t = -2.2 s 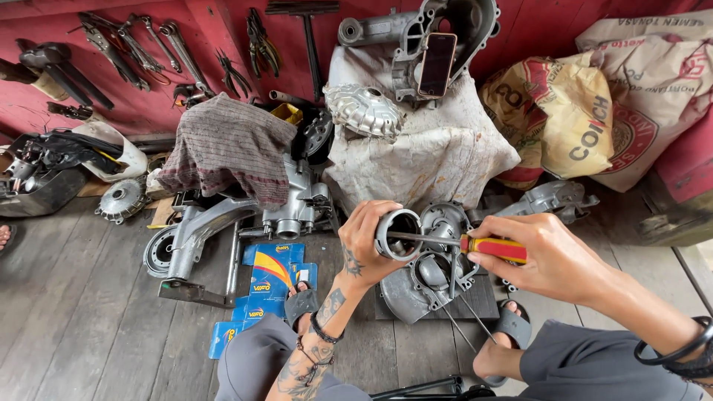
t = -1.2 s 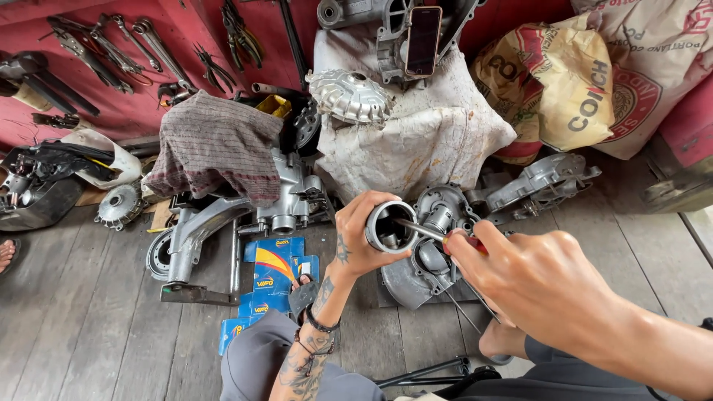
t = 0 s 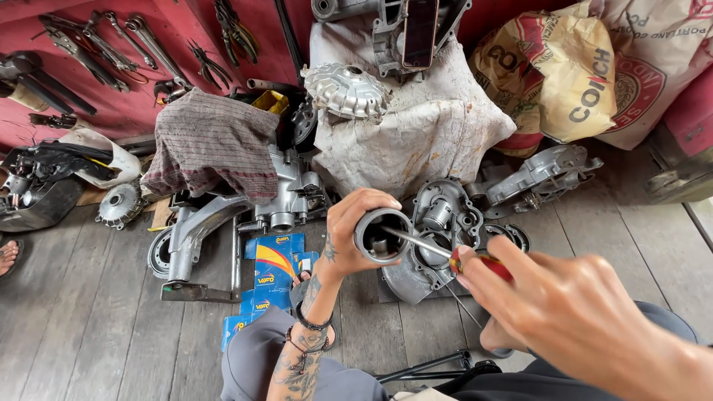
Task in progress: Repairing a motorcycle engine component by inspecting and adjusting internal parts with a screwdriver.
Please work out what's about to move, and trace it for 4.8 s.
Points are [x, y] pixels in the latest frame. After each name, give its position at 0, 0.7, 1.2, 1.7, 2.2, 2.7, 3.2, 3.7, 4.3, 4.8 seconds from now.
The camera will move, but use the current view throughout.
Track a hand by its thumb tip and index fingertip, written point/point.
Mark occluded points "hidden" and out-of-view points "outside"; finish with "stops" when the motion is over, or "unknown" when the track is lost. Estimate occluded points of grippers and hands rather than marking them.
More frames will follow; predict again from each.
silver metal piston: [383, 236] [385, 242] [388, 245] [394, 255] [398, 259] [398, 256] [393, 249] [398, 256] [396, 272] [398, 272]
screwdriver with red and yellow handle: [455, 258] [455, 267] [462, 268] [474, 278] [478, 280] [474, 276] [466, 260] [472, 264] [473, 299] [474, 317]
left hand: [410, 252]/[396, 208] [415, 260]/[397, 213] [418, 259]/[401, 214] [424, 268]/[406, 222] [426, 274]/[414, 228] [424, 275]/[410, 226] [416, 262]/[402, 219] [416, 275]/[412, 230] [416, 297]/[416, 249] [421, 297]/[417, 246]
right hand: [487, 311]/[477, 251] [491, 282]/[486, 249] [488, 287]/[501, 255] [496, 298]/[510, 268] [495, 298]/[511, 268] [489, 294]/[503, 268] [479, 282]/[496, 273] [489, 295]/[492, 263] [515, 305]/[495, 279] [511, 308]/[524, 323]

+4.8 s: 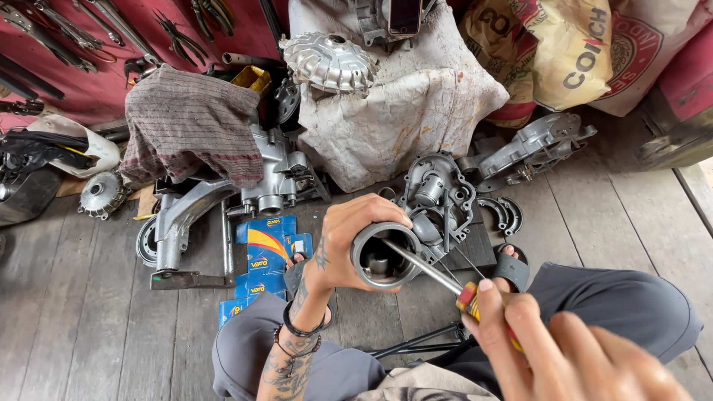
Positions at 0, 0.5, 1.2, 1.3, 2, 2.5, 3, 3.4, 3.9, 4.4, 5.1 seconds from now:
silver metal piston: [385, 254] [378, 243] [382, 219] [387, 227] [375, 210] [379, 192] [373, 219] [373, 220] [379, 221] [377, 223] [382, 233]
screwdriver with red and yellow handle: [466, 296] [461, 261] [462, 235] [458, 249] [441, 235] [462, 211] [463, 246] [454, 244] [456, 258] [462, 259] [468, 250]
left hand: [411, 278]/[405, 226] [405, 259]/[391, 211] [401, 215]/[386, 185] [403, 221]/[390, 193] [395, 204]/[373, 174] [395, 194]/[371, 158] [400, 215]/[377, 180] [397, 216]/[375, 184] [401, 214]/[377, 187] [403, 216]/[372, 190] [404, 224]/[379, 196]
right hand: [503, 286]/[517, 301] [478, 285]/[485, 263] [478, 254]/[485, 234] [483, 265]/[481, 238] [454, 228]/[440, 243] [472, 230]/[497, 220] [521, 278]/[475, 232] [504, 275]/[476, 248] [502, 272]/[458, 239] [510, 271]/[459, 238] [515, 270]/[464, 227]

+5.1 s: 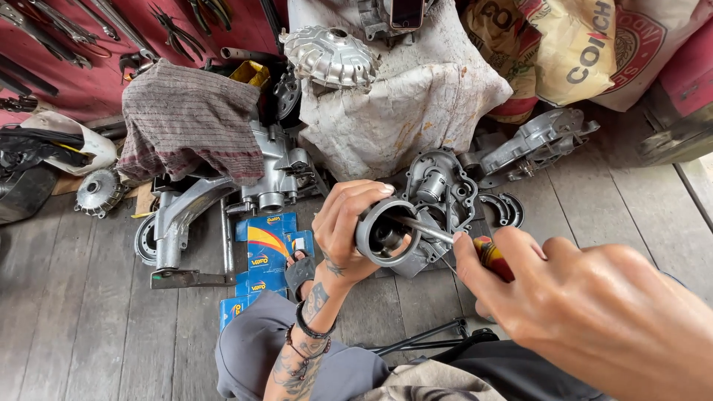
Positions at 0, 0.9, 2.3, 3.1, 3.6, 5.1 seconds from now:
silver metal piston: [388, 231] [389, 241] [413, 252] [340, 173] [326, 169] [355, 175]
screwdriver with red and yellow handle: [479, 247] [474, 258] [495, 239] [509, 212] [463, 160] [424, 175]
left hand: [411, 221]/[385, 192] [418, 240]/[395, 204] [422, 234]/[421, 215] [365, 187]/[344, 158] [303, 156]/[335, 161] [325, 160]/[359, 169]
right hand: [528, 268]/[475, 224] [526, 267]/[475, 238] [521, 300]/[522, 266] [525, 233]/[528, 200] [469, 176]/[454, 168] [388, 182]/[400, 164]

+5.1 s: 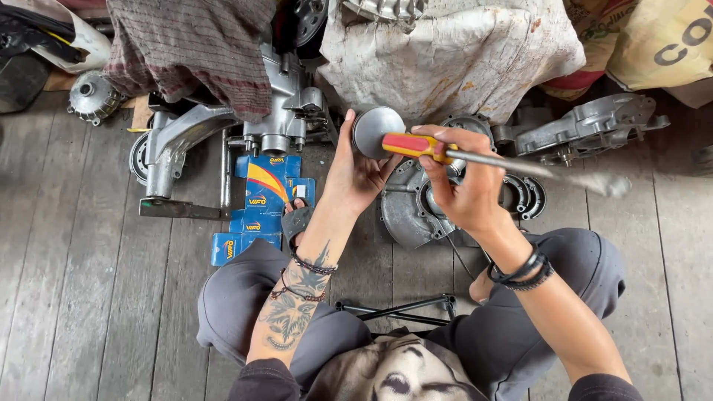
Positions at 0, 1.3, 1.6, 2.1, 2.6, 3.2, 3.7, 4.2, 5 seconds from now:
silver metal piston: [378, 133] [389, 189] [397, 208] [381, 221] [360, 253] [395, 269] [403, 264] [414, 259] [410, 268]
screwdriver with red and yellow handle: [474, 157] [630, 210] [500, 266] [685, 368] outside [705, 387] [686, 344] [682, 294] outside
left hand: [345, 108]/[384, 125] [424, 182]/[399, 137] [438, 210]/[401, 157] [423, 206]/[351, 187] [423, 230]/[351, 207] [450, 263]/[397, 220] [454, 254]/[408, 212] [456, 249]/[417, 218] [463, 259]/[408, 245]
right hand: [423, 158]/[443, 136] [615, 213]/[584, 190] [535, 292]/[557, 296] [536, 252]/[522, 279] [506, 276]/[528, 319] [526, 284]/[541, 304] [541, 262]/[555, 295] [544, 332]/[526, 262] [566, 358]/[595, 347]

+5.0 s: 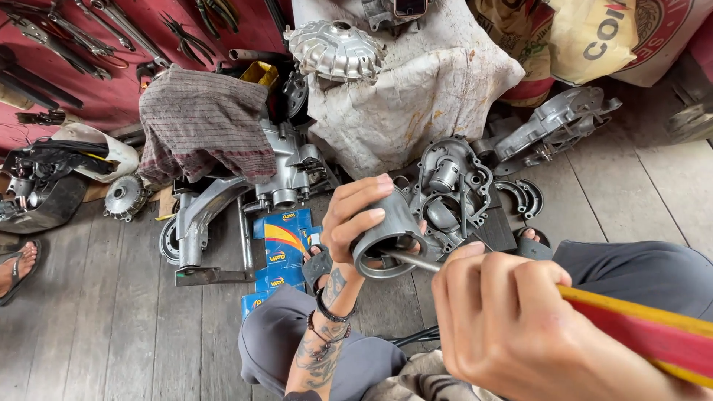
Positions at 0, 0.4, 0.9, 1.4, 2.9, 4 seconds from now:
silver metal piston: [387, 236] [381, 231] [367, 195] [368, 192] [382, 208] [410, 207]
screwdriver with red and yellow handle: [585, 312] [509, 264] [395, 212] [484, 251] [565, 217] [597, 206]
left hand: [425, 225]/[377, 215] [400, 215]/[379, 191] [388, 183]/[356, 165] [383, 169]/[350, 152] [406, 195]/[394, 175] [423, 197]/[416, 172]
right hand: [482, 250]/[498, 239] [447, 237]/[465, 227] [411, 213]/[427, 241] [442, 211]/[446, 237] [456, 234]/[463, 245] [522, 268]/[496, 235]

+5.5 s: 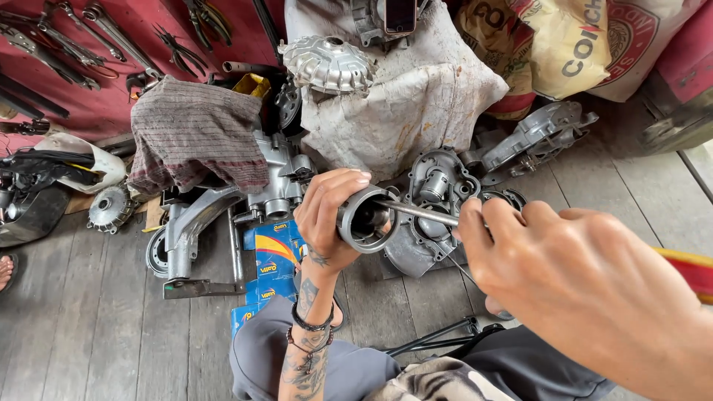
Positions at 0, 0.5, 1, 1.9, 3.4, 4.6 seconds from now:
silver metal piston: [367, 218] [372, 223] [378, 230] [365, 232] [351, 240] [393, 236]
screwdriver with red and yellow handle: [448, 219] [559, 247] [563, 222] [554, 255] [444, 264] [465, 204]
left hand: [392, 204]/[365, 183] [394, 206]/[373, 186] [400, 213]/[384, 193] [386, 212]/[363, 199] [399, 243]/[347, 200] [420, 254]/[403, 203]
right hand: [512, 240]/[506, 201] [451, 237]/[460, 252] [455, 231]/[465, 248] [461, 253]/[443, 227] [474, 260]/[458, 244] [488, 225]/[506, 200]

